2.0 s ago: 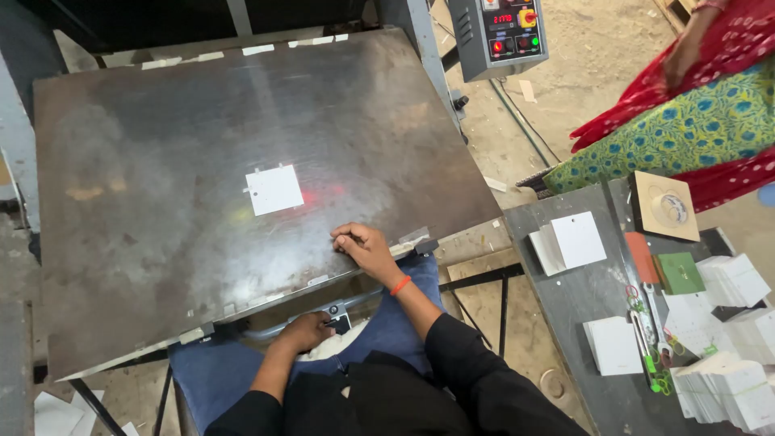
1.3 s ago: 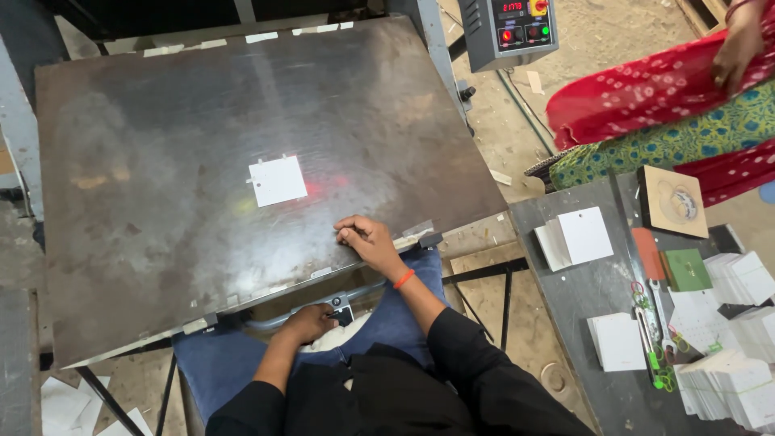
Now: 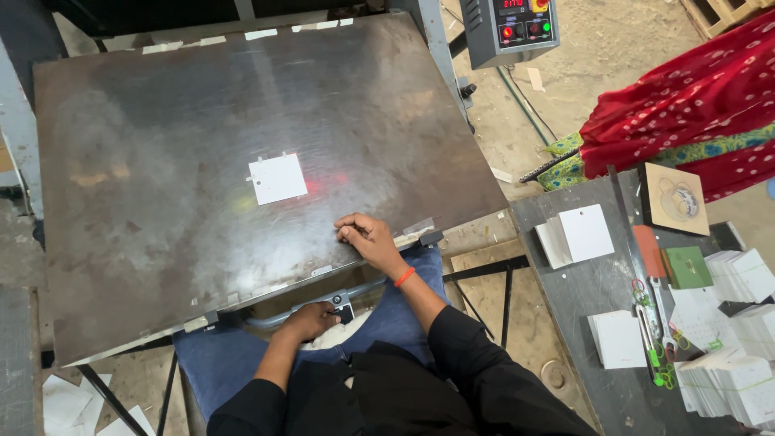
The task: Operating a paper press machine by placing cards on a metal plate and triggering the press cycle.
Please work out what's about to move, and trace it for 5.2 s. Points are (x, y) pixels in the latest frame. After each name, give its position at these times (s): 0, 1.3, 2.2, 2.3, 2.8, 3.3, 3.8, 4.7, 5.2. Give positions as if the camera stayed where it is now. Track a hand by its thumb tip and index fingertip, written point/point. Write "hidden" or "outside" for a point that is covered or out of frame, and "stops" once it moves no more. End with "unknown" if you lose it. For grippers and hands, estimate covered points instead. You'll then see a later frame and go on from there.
left hand: (338, 321)/(335, 311) (342, 331)/(339, 316) (330, 323)/(327, 290) (333, 322)/(328, 293) (341, 316)/(332, 284) (335, 322)/(325, 296) (331, 323)/(326, 299) (332, 326)/(325, 296) (327, 331)/(323, 320)
right hand: (344, 229)/(337, 226) (346, 231)/(340, 229) (346, 227)/(341, 222) (341, 225)/(339, 219) (301, 235)/(303, 198) (294, 243)/(297, 207) (294, 244)/(298, 205) (275, 208)/(282, 179) (275, 171)/(291, 167)

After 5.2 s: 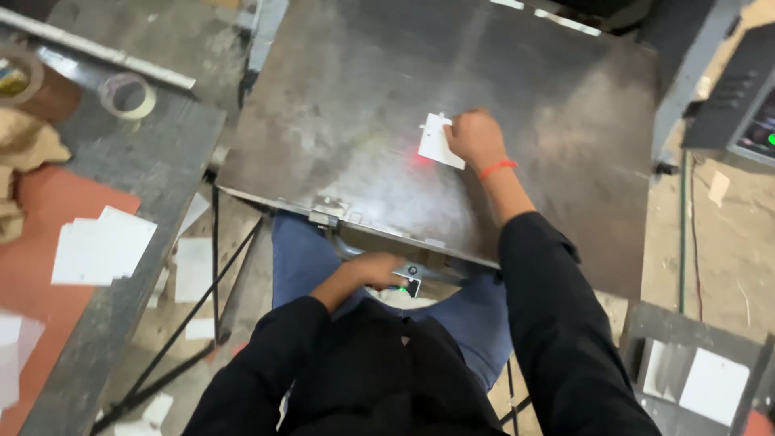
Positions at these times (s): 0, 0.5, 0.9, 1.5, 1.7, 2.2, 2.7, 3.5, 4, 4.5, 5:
white card with punched hole: (442, 142) hidden hidden hidden hidden (456, 115) (218, 235) (67, 379) stops
white card with punched hole: (713, 388) (713, 388) (713, 388) (715, 371) (715, 386) (602, 223) (457, 116) hidden hidden hidden (420, 208)
white card with punched hole: hidden hidden hidden hidden hidden (720, 396) (720, 396) (698, 400) (689, 402) (758, 368) (438, 163)
left hand: (405, 288)/(402, 277) (392, 259)/(389, 259) (373, 233)/(370, 228) (382, 272)/(385, 260) (389, 279)/(391, 271) (475, 199)/(479, 187) (237, 245)/(233, 228) (286, 242)/(283, 233) (371, 276)/(369, 272) (404, 269)/(394, 267) (419, 254)/(425, 203)
right hand: (446, 127)/(460, 131) (550, 289)/(551, 286) (692, 376)/(723, 394) (702, 374)/(714, 389) (695, 386)/(698, 406) (610, 265)/(615, 237) (467, 135)/(457, 120) (690, 378)/(710, 383) (671, 400)/(681, 405) (711, 381)/(710, 363) (449, 182)/(439, 163)

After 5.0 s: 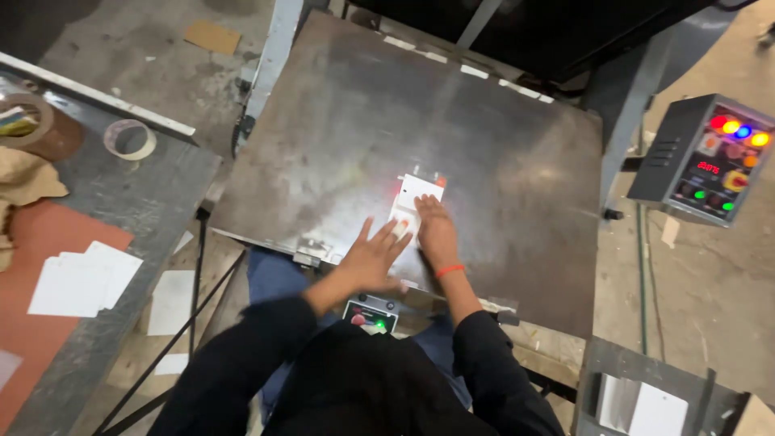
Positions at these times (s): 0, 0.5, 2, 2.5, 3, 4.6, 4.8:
white card with punched hole: (403, 225) (68, 291) (55, 303) (55, 303) hidden hidden hidden
white card with punched hole: (420, 195) (451, 108) hidden (409, 223) (64, 281) (54, 296) (54, 296)
white card with punched hole: (659, 412) hidden hidden (427, 197) (445, 117) hidden (438, 128)
white card with punched hole: hidden hidden hidden (652, 420) hidden hidden (595, 255)
left hand: (399, 280)/(407, 231) (87, 309)/(78, 297) (370, 302)/(361, 305) (406, 284)/(417, 233) (95, 293)/(87, 280) (381, 285)/(373, 283) (443, 235)/(433, 230)
right hand: (430, 215)/(421, 197) (441, 125)/(455, 110) (665, 405)/(660, 385) (432, 216)/(425, 198) (438, 126)/(449, 123) unknown

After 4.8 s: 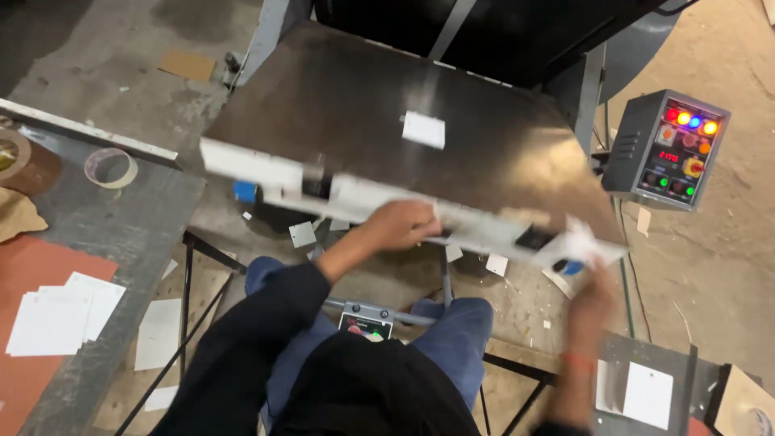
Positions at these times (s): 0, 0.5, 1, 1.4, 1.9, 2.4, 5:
white card with punched hole: (424, 130) (299, 250) (55, 308) (57, 321) (57, 321) (57, 321) hidden
white card with punched hole: (582, 241) (409, 180) hidden hidden hidden (441, 106) (441, 106)
white card with punched hole: (648, 395) (648, 395) (648, 395) (648, 395) (658, 407) (684, 361) (443, 96)
left hand: (436, 233)/(427, 229) (296, 282)/(302, 267) (108, 316)/(91, 308) (320, 293)/(328, 283) (340, 300)/(339, 292) (394, 294)/(388, 288) (402, 275)/(400, 273)
right hand: (592, 281)/(595, 266) (417, 201)/(409, 184) (441, 90)/(446, 74) (559, 333)/(559, 324) (646, 404)/(646, 390) (660, 362)/(666, 345) (642, 382)/(646, 366)

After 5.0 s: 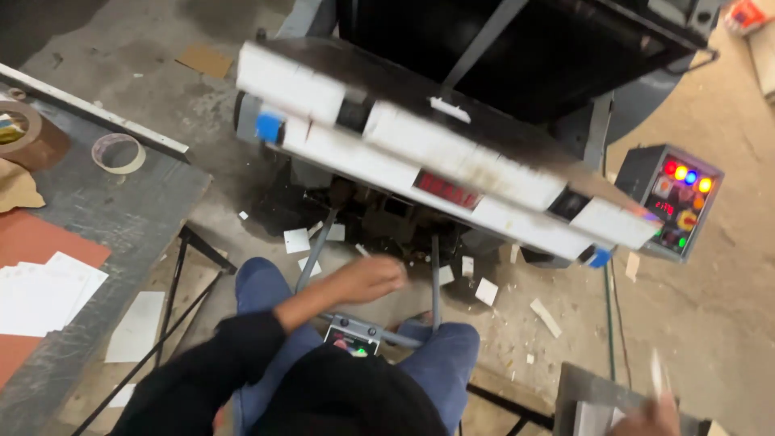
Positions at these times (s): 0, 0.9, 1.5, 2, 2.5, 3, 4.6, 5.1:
white card with punched hole: (449, 110) (50, 292) (41, 308) (41, 308) (41, 308) (41, 308) hidden hidden
white card with punched hole: (658, 373) (430, 135) hidden hidden hidden (390, 235) (56, 305) (56, 305)
white card with punched hole: hidden hidden (650, 419) outside (691, 381) (409, 204) hidden (449, 115)
white card with punched hole: hidden hidden hidden hidden (648, 411) (648, 411) (646, 435) (684, 392)
left hand: (400, 285)/(398, 283) (83, 307)/(78, 290) (317, 299)/(314, 292) (350, 306)/(348, 302) (390, 280)/(373, 275) (395, 295)/(400, 246) (340, 309)/(339, 302) (396, 302)/(384, 302)
right hand: (633, 403)/(637, 387) (414, 155)/(432, 147) (543, 323)/(545, 320) (624, 434)/(623, 422) (668, 425)/(669, 411) (418, 227)/(409, 207) outside/(614, 426) (647, 429)/(649, 415)

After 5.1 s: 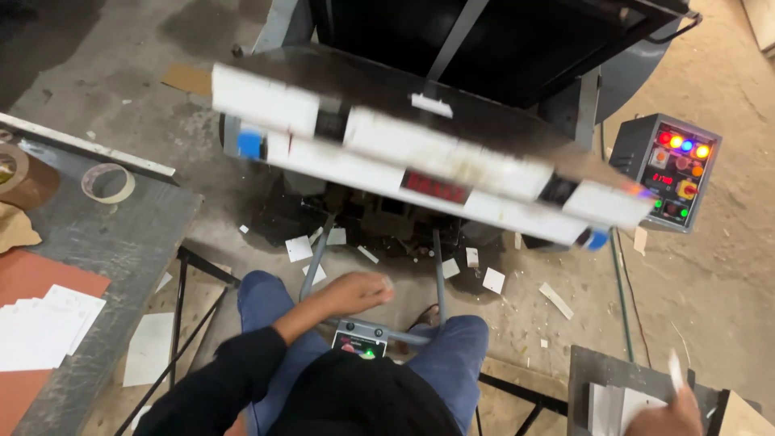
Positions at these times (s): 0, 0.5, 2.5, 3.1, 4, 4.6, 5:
white card with punched hole: (431, 107) (384, 234) (31, 308) (31, 308) hidden hidden hidden
white card with punched hole: (676, 371) (403, 197) hidden (365, 249) (33, 314) stops
white card with punched hole: (644, 409) (644, 409) (692, 349) (399, 191) hidden hidden hidden
white card with punched hole: hidden hidden (644, 386) (644, 386) (644, 386) (656, 411) hidden
left hand: (389, 297)/(377, 298) (386, 289)/(391, 249) (369, 279)/(370, 274) (356, 293)/(364, 261) (240, 273)/(236, 260) (342, 299)/(341, 292) (368, 278)/(372, 274)
right hand: (644, 409)/(646, 394) (406, 229)/(400, 203) (662, 377)/(668, 359) (404, 216)/(397, 198) (457, 304)/(456, 298) (633, 416)/(646, 418) unknown

